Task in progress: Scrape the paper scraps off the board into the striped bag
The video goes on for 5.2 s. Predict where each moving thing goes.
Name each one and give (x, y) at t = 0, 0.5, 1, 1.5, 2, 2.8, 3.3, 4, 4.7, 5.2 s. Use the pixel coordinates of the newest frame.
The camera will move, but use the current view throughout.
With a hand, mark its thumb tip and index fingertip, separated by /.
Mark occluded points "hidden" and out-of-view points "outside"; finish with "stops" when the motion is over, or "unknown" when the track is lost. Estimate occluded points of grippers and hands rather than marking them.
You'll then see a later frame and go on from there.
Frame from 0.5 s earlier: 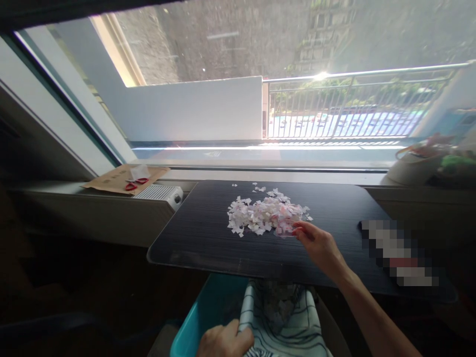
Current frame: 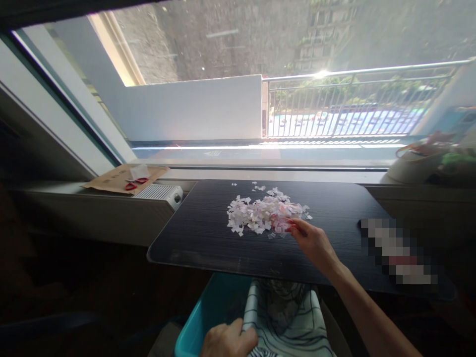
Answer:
translucent pink plastic scraper: (281, 224) (277, 236) (276, 235) (270, 239) (262, 267) (262, 269) (279, 226) (283, 246) (283, 248) (272, 233)
striped cloth bag: hidden (297, 319) (315, 322) (314, 323) (314, 324) (313, 323) (283, 318) (281, 321) (281, 319) (275, 315)
teal plastic bin: hidden (226, 312) (240, 311) (241, 311) (242, 311) (242, 312) (213, 313) (211, 315) (211, 313) (205, 313)
right hand: (291, 230)/(285, 223) (289, 236)/(284, 230) (286, 238)/(280, 232) (280, 240)/(275, 234) (273, 256)/(266, 252) (274, 257)/(268, 254) (288, 230)/(283, 225) (294, 250)/(289, 243) (293, 250)/(287, 242) (281, 233)/(275, 227)

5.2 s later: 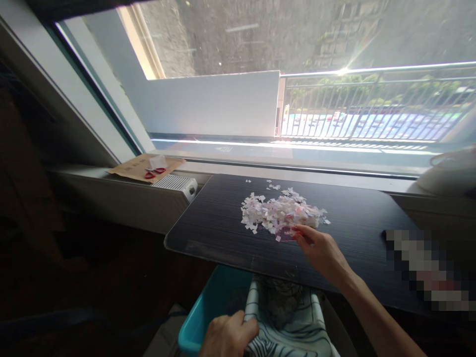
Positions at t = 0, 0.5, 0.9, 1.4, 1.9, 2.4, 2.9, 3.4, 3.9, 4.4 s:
translucent pink plastic scraper: (287, 233) (288, 228) (284, 230) (283, 228) (298, 231) (297, 242) (297, 251) (295, 263) (292, 235) (276, 240)
striped cloth bag: (286, 316) (287, 317) (289, 318) (291, 320) (293, 321) (293, 322) (294, 324) (294, 326) (308, 325) (327, 328)
teal plastic bin: (216, 304) (217, 305) (219, 305) (220, 304) (223, 305) (223, 306) (223, 306) (224, 306) (234, 305) (252, 304)
right hand: (297, 234)/(290, 227) (297, 229)/(290, 224) (295, 233)/(288, 228) (295, 233)/(288, 228) (309, 235)/(302, 228) (312, 244)/(304, 237) (310, 252)/(302, 246) (309, 264)/(300, 257) (305, 240)/(299, 233) (289, 239)/(281, 235)

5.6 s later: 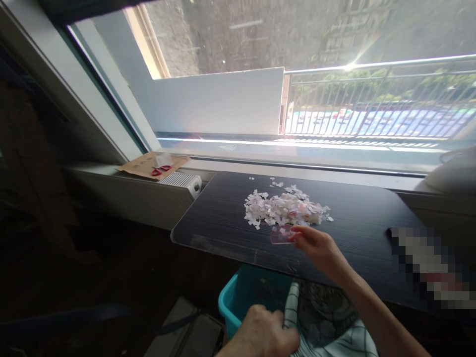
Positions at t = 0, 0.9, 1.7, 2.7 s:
translucent pink plastic scraper: (281, 236) (295, 229) (290, 238) (285, 239)
right hand: (293, 237)/(287, 232) (306, 232)/(300, 227) (302, 240)/(297, 235) (297, 242)/(293, 238)

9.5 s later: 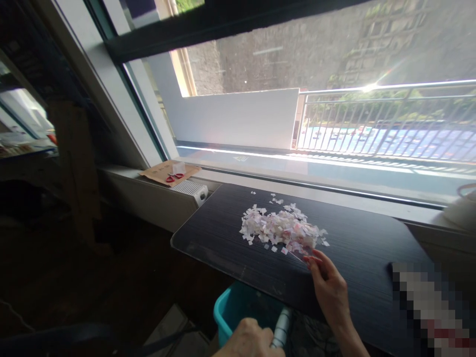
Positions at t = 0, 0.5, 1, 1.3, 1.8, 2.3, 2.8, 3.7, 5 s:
translucent pink plastic scraper: (299, 253) (295, 253) (281, 260) (276, 267) (289, 252) (284, 253) (269, 280) (284, 251) (275, 257)
striped cloth bag: (295, 335) (305, 339) (307, 338) (304, 338) (305, 336) (304, 337) (301, 338) (282, 327) (278, 326)
teal plastic bin: (235, 311) (247, 311) (248, 311) (249, 312) (246, 311) (245, 311) (244, 311) (219, 305) (215, 304)
right hand: (310, 260)/(312, 251) (305, 262)/(304, 253) (294, 269)/(290, 263) (288, 275)/(282, 269) (298, 258)/(295, 252) (294, 259)/(291, 253) (282, 278)/(277, 275) (295, 255)/(292, 250) (289, 258)/(286, 253)

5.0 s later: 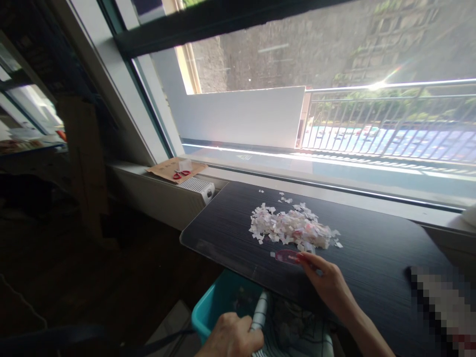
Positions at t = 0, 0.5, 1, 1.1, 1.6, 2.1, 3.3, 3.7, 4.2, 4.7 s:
translucent pink plastic scraper: (287, 257) (288, 248) (285, 263) (281, 272) (278, 282) (303, 244) (303, 249) (307, 255) (314, 256) (313, 260)
striped cloth bag: (292, 327) (308, 337) (308, 337) (308, 338) (304, 341) (288, 330) (287, 331) (288, 333) (292, 337) (293, 339)
teal plastic bin: (226, 302) (244, 306) (245, 306) (245, 306) (243, 310) (221, 307) (221, 303) (222, 302) (224, 302) (227, 303)
left hand: (257, 354)/(250, 351) outside outside outside outside (250, 350)/outside outside/(248, 351) (255, 356)/(248, 353) outside/(251, 355) outside/(255, 354)
right hand: (302, 258)/(297, 253) (299, 255)/(295, 250) (297, 270)/(291, 266) (296, 275)/(289, 272) (294, 280)/(287, 278) (314, 249)/(312, 243) (311, 253)/(307, 249) (321, 258)/(316, 253) (326, 261)/(321, 255) (329, 269)/(323, 262)

